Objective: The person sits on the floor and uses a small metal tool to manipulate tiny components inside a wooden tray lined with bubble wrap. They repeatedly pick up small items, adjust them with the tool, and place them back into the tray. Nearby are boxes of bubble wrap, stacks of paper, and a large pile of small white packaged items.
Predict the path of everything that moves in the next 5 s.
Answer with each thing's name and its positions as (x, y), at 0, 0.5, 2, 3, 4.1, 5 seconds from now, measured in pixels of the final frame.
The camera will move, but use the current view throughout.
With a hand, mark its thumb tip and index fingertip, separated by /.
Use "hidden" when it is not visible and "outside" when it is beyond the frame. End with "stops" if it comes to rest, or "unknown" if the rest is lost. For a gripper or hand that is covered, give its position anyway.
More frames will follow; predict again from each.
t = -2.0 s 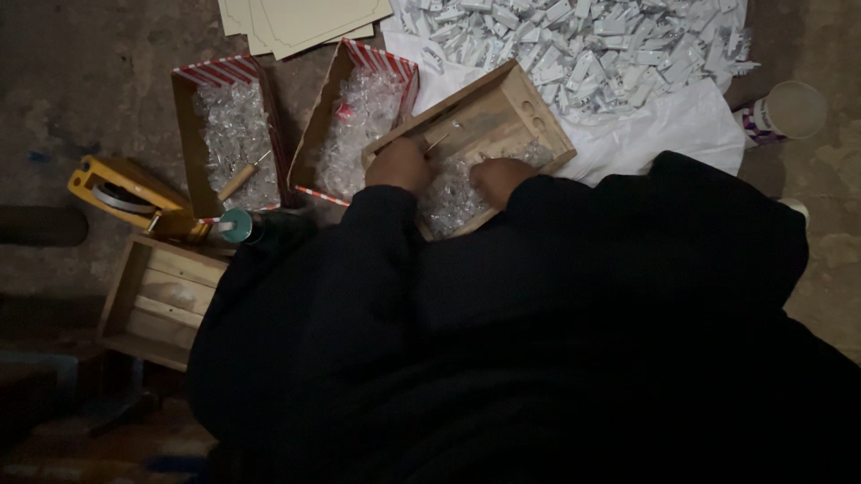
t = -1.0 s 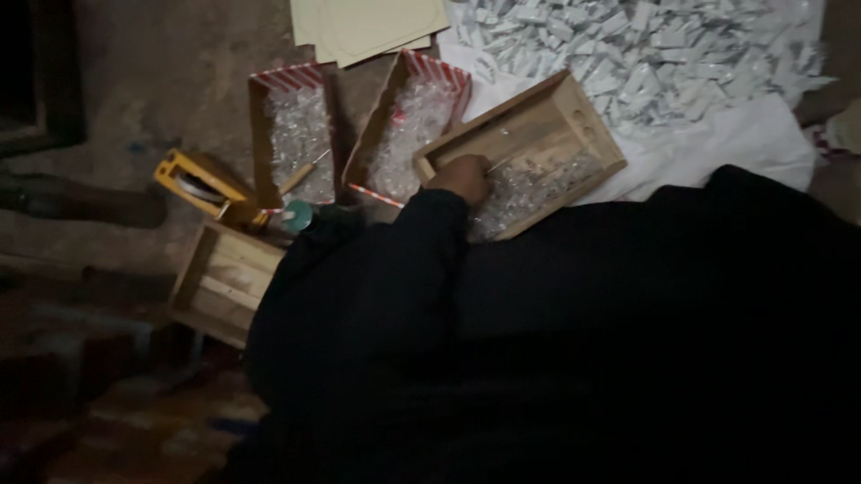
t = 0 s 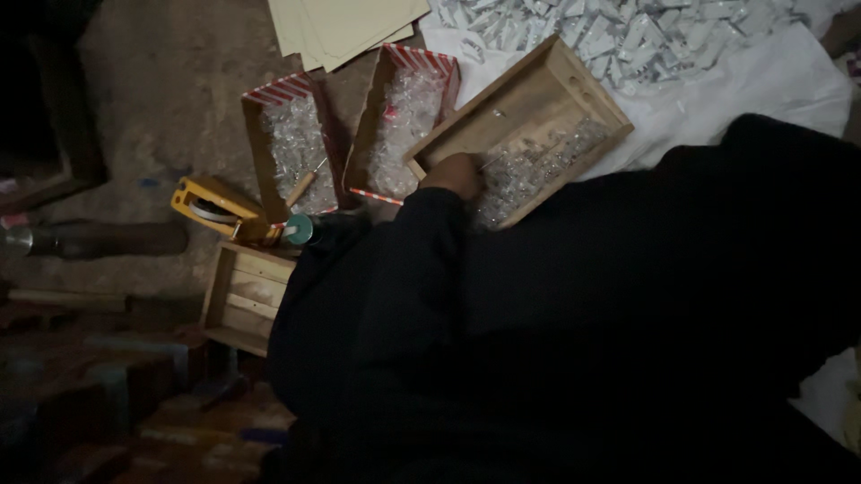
thin metal hand tool: (487, 160) (487, 158) (488, 158) (508, 135) (506, 134) (516, 147)
left hand: (481, 180)/(479, 173) (482, 177)/(480, 170) (488, 174)/(486, 166) (511, 155)/(510, 153) stops
right hand: (616, 118)/(615, 101) (595, 114)/(595, 97) (611, 106)/(608, 86) (529, 150)/(528, 150) (535, 143)/(534, 150) (530, 158)/(538, 150)

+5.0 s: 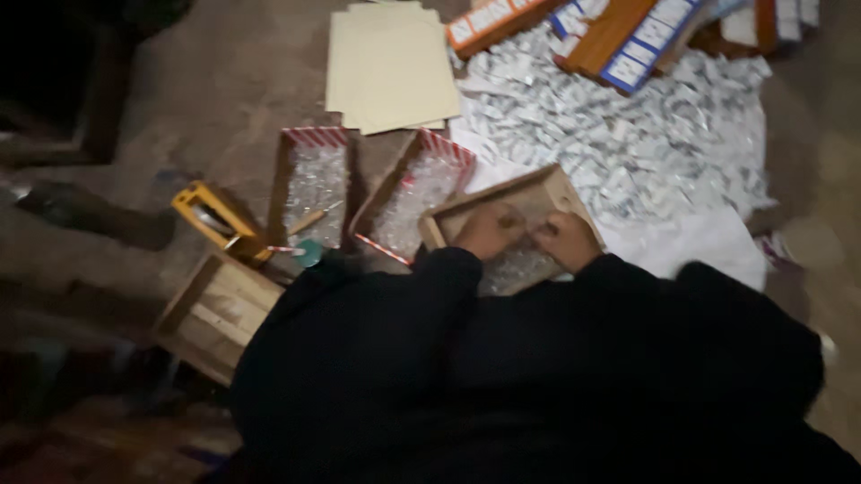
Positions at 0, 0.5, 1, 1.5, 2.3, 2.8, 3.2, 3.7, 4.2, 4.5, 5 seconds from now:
thin metal hand tool: (522, 219) (526, 217) (534, 220) (533, 226) (528, 216) (523, 216) (520, 216) (518, 219) (540, 241) (511, 206) (514, 210)
small clear plastic piece: (533, 230) (535, 224) (552, 212) (547, 218) (538, 213) (529, 223) (522, 231) (524, 229) (536, 216) (543, 208) (525, 226)
left hand: (519, 230)/(516, 225) (525, 228)/(523, 221) (523, 232)/(526, 222) (526, 234)/(529, 229) (528, 225)/(520, 220) (504, 221)/(502, 223) (522, 232)/(512, 228) (513, 232)/(507, 229) (534, 256)/(534, 258) (517, 218)/(515, 217) (517, 226)/(512, 221)
right hand: (531, 232)/(537, 228) (535, 229)/(530, 232) (557, 208)/(550, 209) (546, 213)/(546, 218) (537, 213)/(536, 222) (523, 235)/(524, 235) (522, 235)/(524, 234) (528, 229)/(526, 234) (550, 209)/(543, 213) (550, 211)/(546, 209) (529, 224)/(524, 221)

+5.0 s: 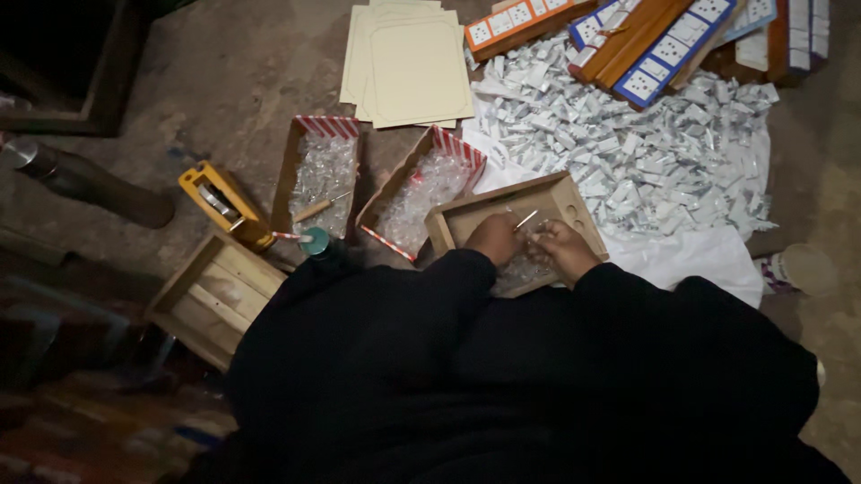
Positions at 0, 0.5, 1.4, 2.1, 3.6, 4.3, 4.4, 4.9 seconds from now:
small clear plastic piece: (533, 238) (536, 235) (538, 234) (535, 236) hidden (520, 251) (521, 247) (522, 236)
left hand: (526, 237)/(520, 232) (526, 235)/(523, 233) (532, 240)/(525, 236) (535, 238)/(526, 238) (504, 218)/(503, 218) (519, 242)/(519, 243) (517, 237)/(516, 239) (514, 239)/(506, 239)
right hand: (537, 236)/(533, 233) (543, 233)/(540, 233) (542, 232)/(538, 234) (541, 232)/(534, 235) (523, 258)/(518, 254) (521, 251)/(521, 249) (523, 250)/(525, 251) (525, 246)/(521, 243)

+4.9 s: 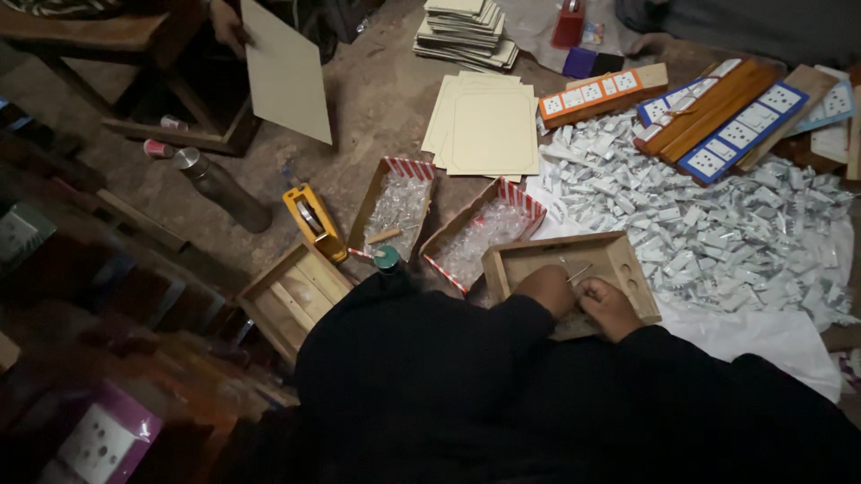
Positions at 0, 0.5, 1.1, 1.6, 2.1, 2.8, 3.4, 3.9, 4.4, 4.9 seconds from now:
thin metal hand tool: (577, 274) (575, 295) (579, 296) (583, 295) (577, 296) (577, 286) (576, 288) (580, 278) stops
right hand: (580, 300)/(576, 296) (579, 307)/(576, 306) (577, 306)/(571, 306) (595, 284)/(590, 288) (582, 292)/(581, 295) (582, 287)/(581, 299) (584, 295)/(581, 302) (582, 304)/(582, 302) (580, 297)/(584, 303) (591, 292)/(588, 296)

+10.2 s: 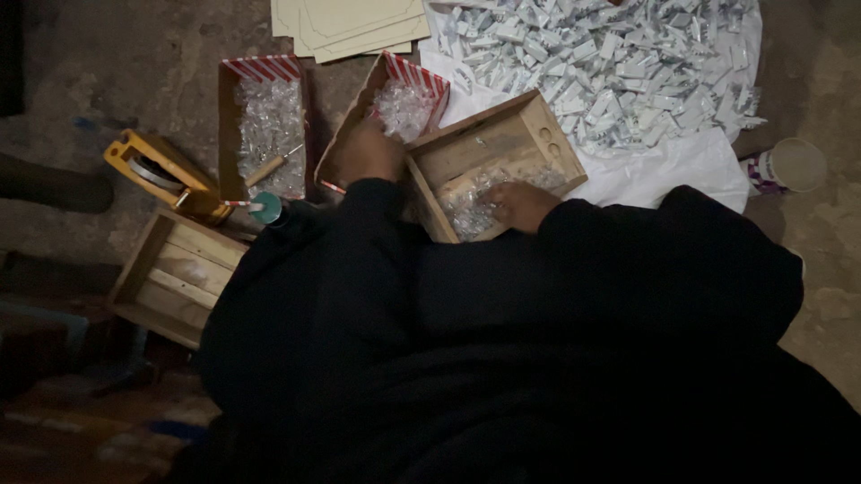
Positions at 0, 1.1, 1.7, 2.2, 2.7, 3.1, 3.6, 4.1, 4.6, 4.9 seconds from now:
thin metal hand tool: hidden (489, 166) (491, 160) (501, 166) (506, 170) (503, 170) (499, 170) (503, 170) (494, 161) (493, 156)
small clear plastic piece: hidden (503, 182) (499, 181) (501, 182) (519, 160) (501, 174) (508, 165) (495, 183) (502, 179) (500, 177)
left hand: (392, 139)/(381, 130) (490, 192)/(484, 184) (493, 176)/(490, 175) (497, 184)/(491, 175) (489, 188)/(494, 175) (490, 186)/(489, 184) (500, 183)/(485, 173) (494, 188)/(492, 180) (492, 175)/(491, 177) (492, 172)/(488, 176)
right hand: (493, 215)/(483, 207) (505, 195)/(503, 185) (501, 186)/(494, 181) (507, 187)/(502, 190) (523, 158)/(519, 165) (509, 174)/(505, 172) (506, 168)/(509, 181) (502, 194)/(505, 190) (505, 181)/(503, 179) (504, 178)/(501, 181)

